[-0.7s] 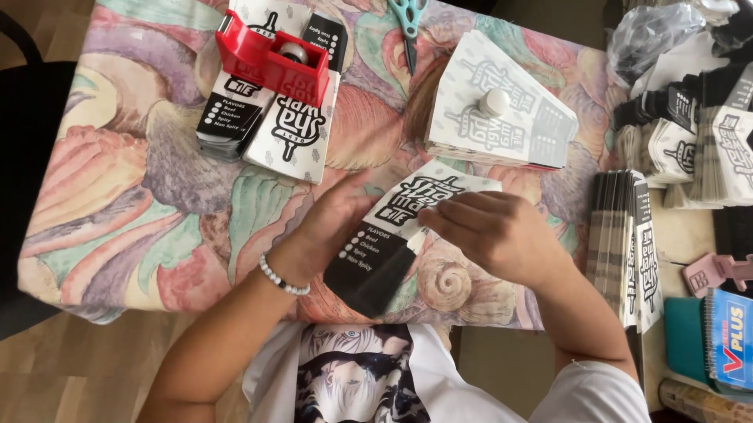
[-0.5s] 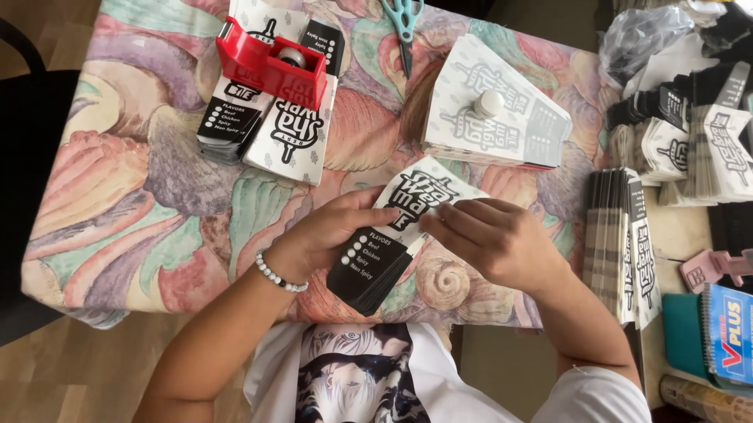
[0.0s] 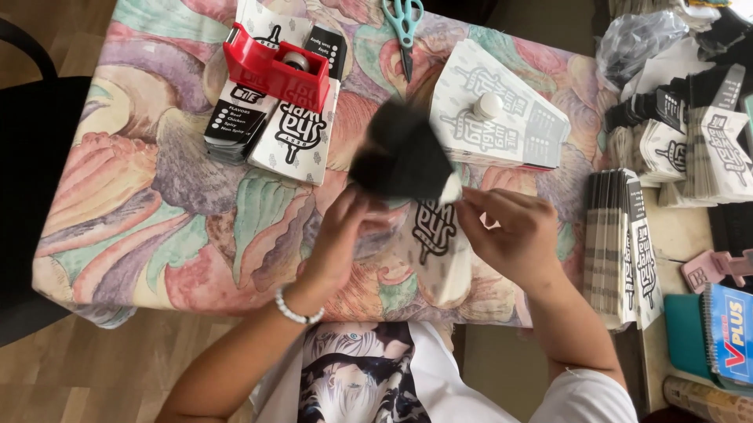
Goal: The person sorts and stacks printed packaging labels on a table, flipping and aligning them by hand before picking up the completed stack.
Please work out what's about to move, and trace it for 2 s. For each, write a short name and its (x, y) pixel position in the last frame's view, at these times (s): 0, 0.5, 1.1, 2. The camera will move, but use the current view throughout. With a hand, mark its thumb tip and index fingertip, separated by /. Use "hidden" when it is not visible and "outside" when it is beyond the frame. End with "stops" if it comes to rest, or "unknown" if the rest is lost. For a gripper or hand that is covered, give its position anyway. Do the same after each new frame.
stack of black-and-white shawarma packaging labels: (421, 197) (369, 198) (349, 213) (361, 155)
left hand: (368, 195)/(383, 187) (413, 228)/(401, 180) (376, 264)/(404, 195) (366, 140)/(380, 124)
right hand: (464, 202)/(461, 199) (382, 245)/(392, 253) (384, 248)/(392, 170) (393, 187)/(396, 159)

